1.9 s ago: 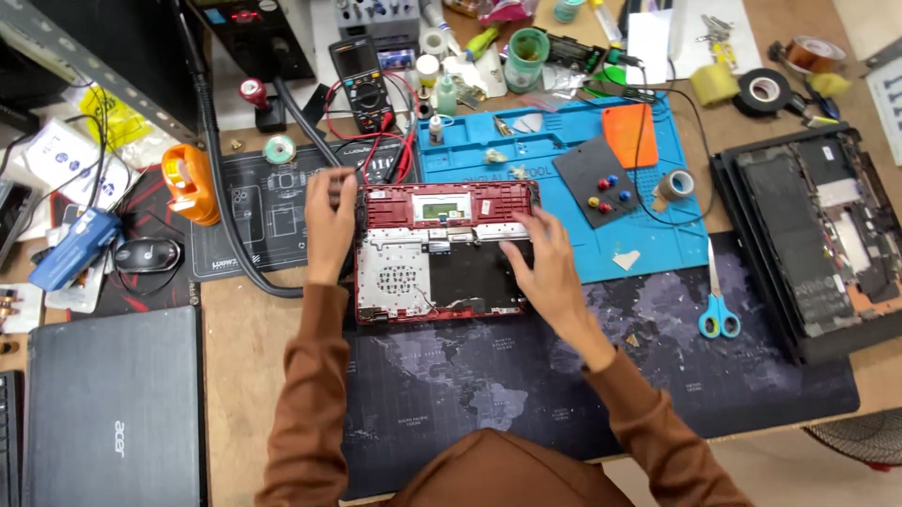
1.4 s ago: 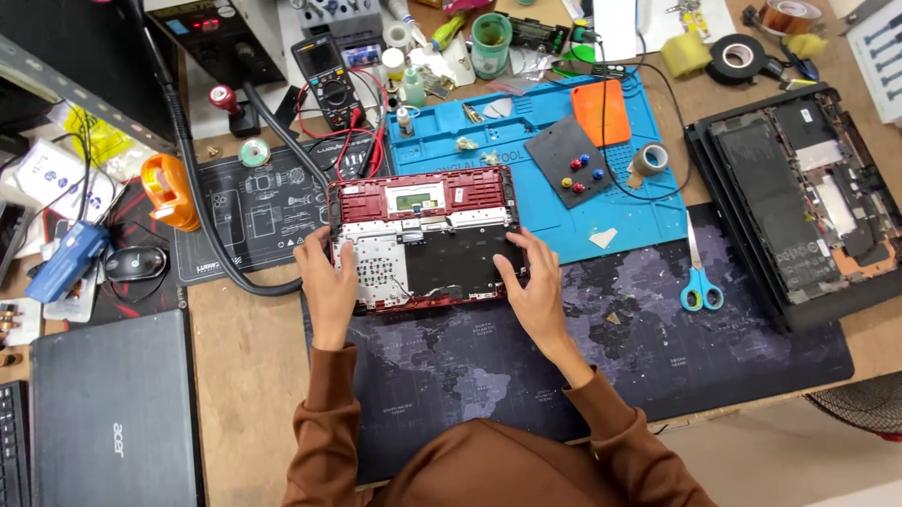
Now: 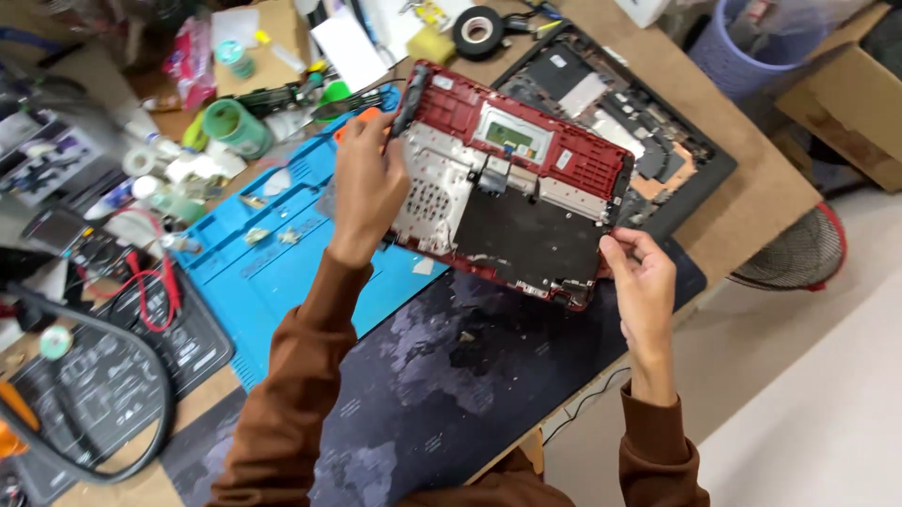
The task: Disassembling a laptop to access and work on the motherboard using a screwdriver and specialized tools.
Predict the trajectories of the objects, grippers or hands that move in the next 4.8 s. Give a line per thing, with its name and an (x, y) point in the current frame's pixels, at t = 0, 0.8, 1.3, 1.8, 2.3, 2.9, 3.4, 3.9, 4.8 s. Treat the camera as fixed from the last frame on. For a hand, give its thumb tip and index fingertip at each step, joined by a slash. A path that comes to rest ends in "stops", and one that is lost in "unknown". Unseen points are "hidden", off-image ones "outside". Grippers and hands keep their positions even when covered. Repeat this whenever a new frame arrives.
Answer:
red laptop palmrest assembly: (500, 186) (589, 144) (594, 138) (600, 127) stops
left hand: (394, 137)/(400, 115) (502, 87)/(525, 39) (499, 89)/(503, 59) (379, 268)/(389, 264) (264, 399)/(248, 370) (182, 449)/(173, 429) outside outside outside
right hand: (604, 239)/(607, 233) (654, 202)/(661, 197) (618, 208)/(667, 183) (402, 307)/(400, 289) (258, 390)/(253, 377) (207, 413)/(209, 403) outside outside outside

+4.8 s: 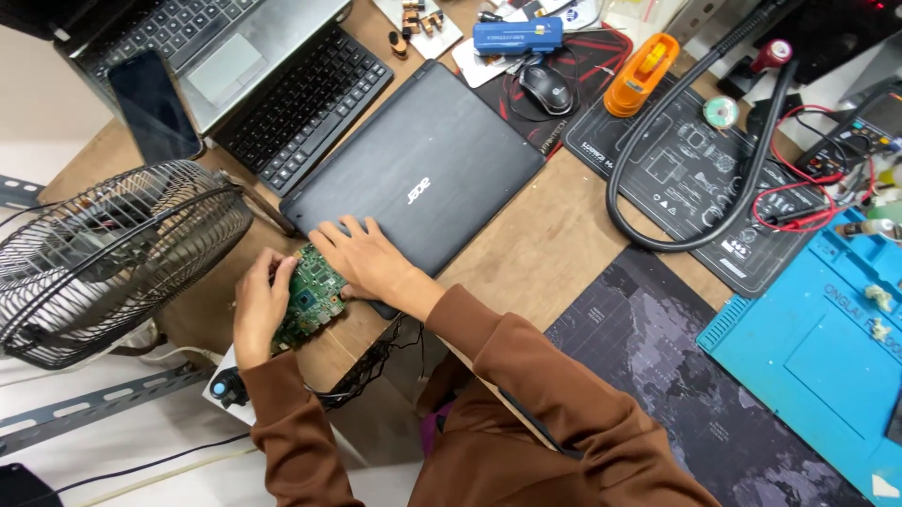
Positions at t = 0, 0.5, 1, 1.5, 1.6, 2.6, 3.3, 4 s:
green laptop motherboard: (307, 296) (373, 262) (575, 248) (731, 288) (744, 297) (892, 349) (827, 349) (816, 344)
left hand: (292, 258)/(287, 266) (365, 222)/(356, 225) (564, 211)/(562, 210) (677, 237)/(681, 243) (685, 248)/(691, 248) (811, 275)/(821, 284) (745, 293)/(767, 275) (726, 291)/(751, 272)
right hand: (350, 295)/(315, 236) (405, 273)/(385, 204) (570, 283)/(600, 215) (729, 336)/(792, 294) (739, 342)/(802, 304) (882, 409)/outside (863, 398)/(886, 375) (863, 398)/(886, 377)

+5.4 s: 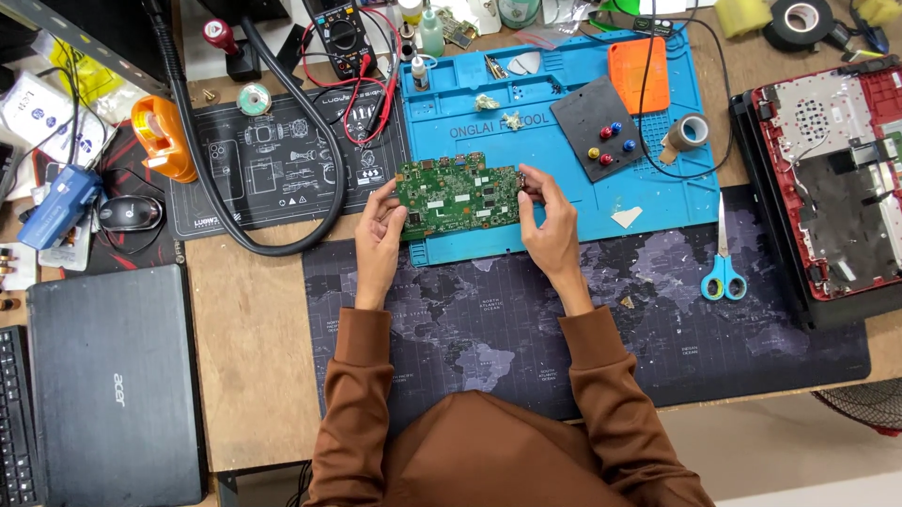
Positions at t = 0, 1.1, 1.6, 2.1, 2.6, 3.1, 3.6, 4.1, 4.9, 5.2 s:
green laptop motherboard: (459, 197) (454, 188) (455, 186) (453, 190) (444, 188) (444, 188) (444, 188) (460, 189) (436, 156) (452, 166)
small flux bottle with white cap: (420, 73) (420, 73) (420, 73) (420, 73) (420, 73) (405, 76) (417, 184) (610, 133) (552, 190) (484, 224)
black board holder with colored knobs: (598, 130) (598, 130) (598, 130) (598, 130) (598, 130) (598, 130) (598, 130) (594, 119) (529, 186) (469, 227)
crumpled stained cotton wads: (498, 110) (498, 110) (520, 107) (528, 109) stops
left hand: (397, 211)/(390, 180) (408, 203)/(396, 165) (409, 203)/(406, 173) (408, 203)/(411, 180) (373, 178)/(384, 164) (374, 177)/(385, 165) (390, 192)/(386, 173) (442, 232)/(447, 165) (427, 200)/(414, 147) (440, 207)/(432, 158)
right hand: (525, 196)/(521, 168) (505, 170)/(501, 146) (519, 118)/(514, 103) (528, 117)/(525, 97) (416, 88)/(415, 42) (400, 89)/(397, 54) (418, 194)/(417, 181) (573, 156)/(617, 137) (528, 231)/(562, 200) (458, 257)/(492, 234)

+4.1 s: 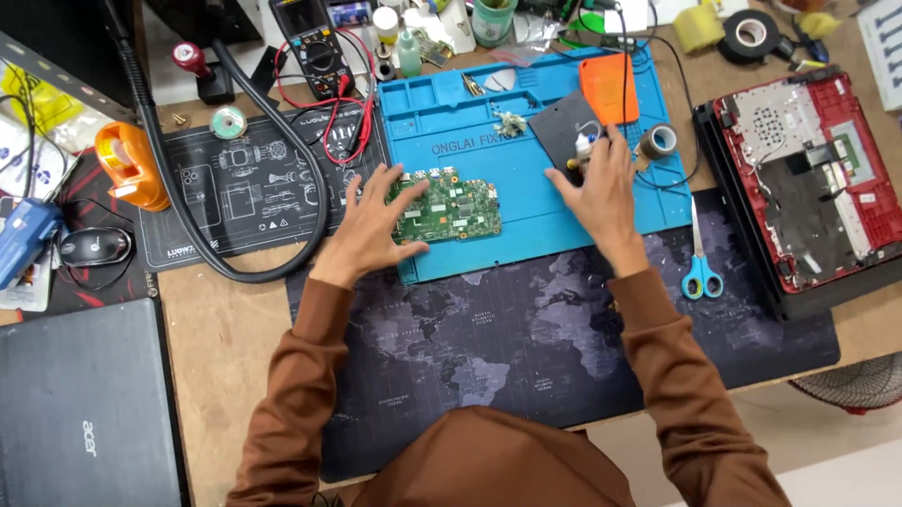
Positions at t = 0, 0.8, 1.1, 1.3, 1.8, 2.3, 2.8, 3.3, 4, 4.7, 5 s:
green laptop motherboard: (443, 208) (418, 177) (434, 186) (438, 200) stops
small flux bottle with white cap: (584, 148) (532, 204) (469, 241) (488, 243) (470, 226) (474, 225) (499, 195) (502, 215) stops
black board holder with colored knobs: (568, 135) (511, 202) (454, 245) (461, 259) stops
left hand: (427, 251)/(428, 185) (410, 221)/(395, 169) (423, 227)/(413, 178) (423, 237)/(422, 184) (451, 222)/(456, 206) (439, 218)/(450, 215) (427, 243)/(394, 185) stops
right hand: (550, 171)/(591, 152) (512, 246)/(544, 214) (445, 276)/(477, 251) (447, 272)/(487, 249) (468, 240)/(461, 222) (478, 241)/(484, 220) (498, 202)/(498, 183) (491, 218)/(494, 208) stops

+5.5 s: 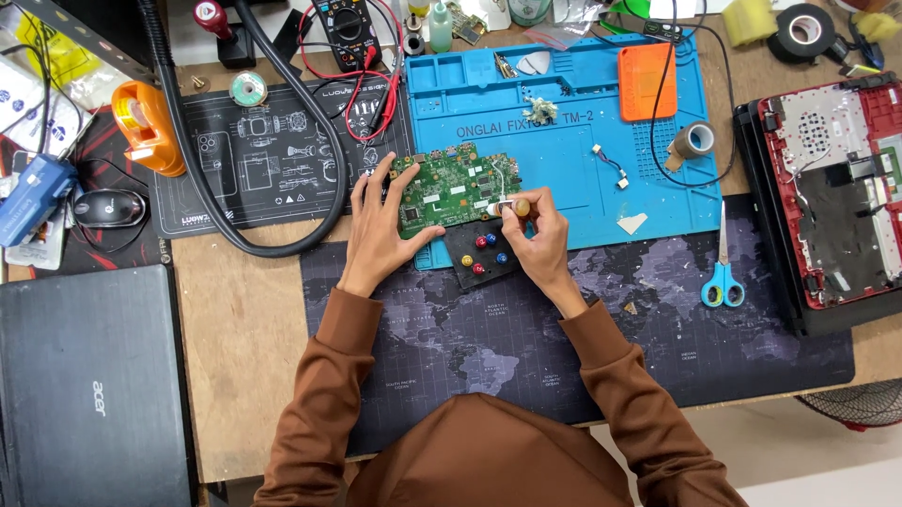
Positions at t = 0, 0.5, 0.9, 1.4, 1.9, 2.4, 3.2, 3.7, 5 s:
small flux bottle with white cap: (516, 208) (513, 209) (513, 211) (513, 211) (510, 211) (509, 210) (510, 210) (518, 197) (613, 122)
right hand: (508, 210)/(512, 202) (504, 211)/(509, 202) (503, 214)/(508, 205) (504, 215)/(508, 206) (500, 215)/(505, 206) (499, 214)/(504, 206) (501, 213)/(506, 204) (513, 208)/(532, 198) (596, 157)/(625, 117)

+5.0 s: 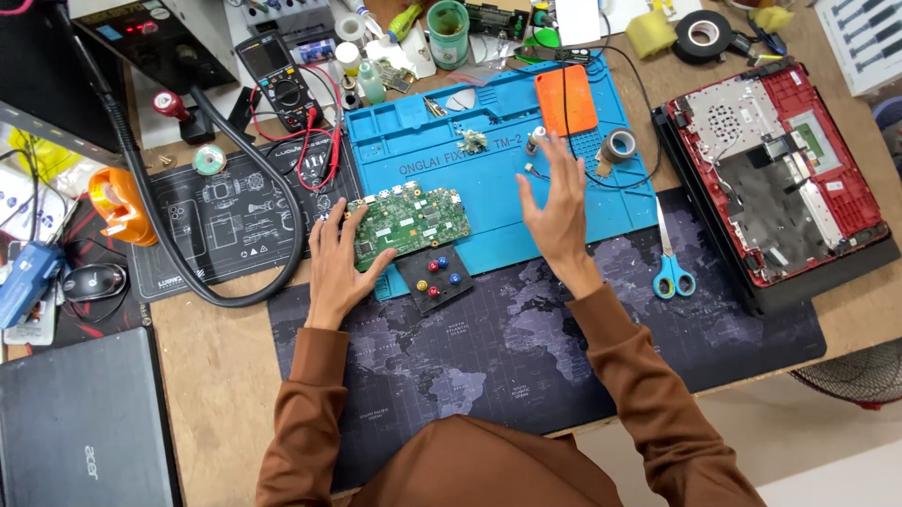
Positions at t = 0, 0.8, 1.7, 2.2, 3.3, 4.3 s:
black hot air gun with hose: (82, 59) (82, 59) (82, 59) (82, 59) (103, 75) (116, 81)
thin metal tweezers: hidden hidden hidden outside (282, 193) (325, 216)
left hand: (398, 251)/(367, 209) (337, 155)/(323, 138) (323, 154)/(319, 140) (320, 154)/(317, 140) (135, 101)/(103, 100) (135, 119)/(111, 133)
right hand: (521, 174)/(538, 135) (314, 32)/(307, 6) outside (307, 22)/(305, 15) (290, 212)/(281, 191) (329, 220)/(331, 206)

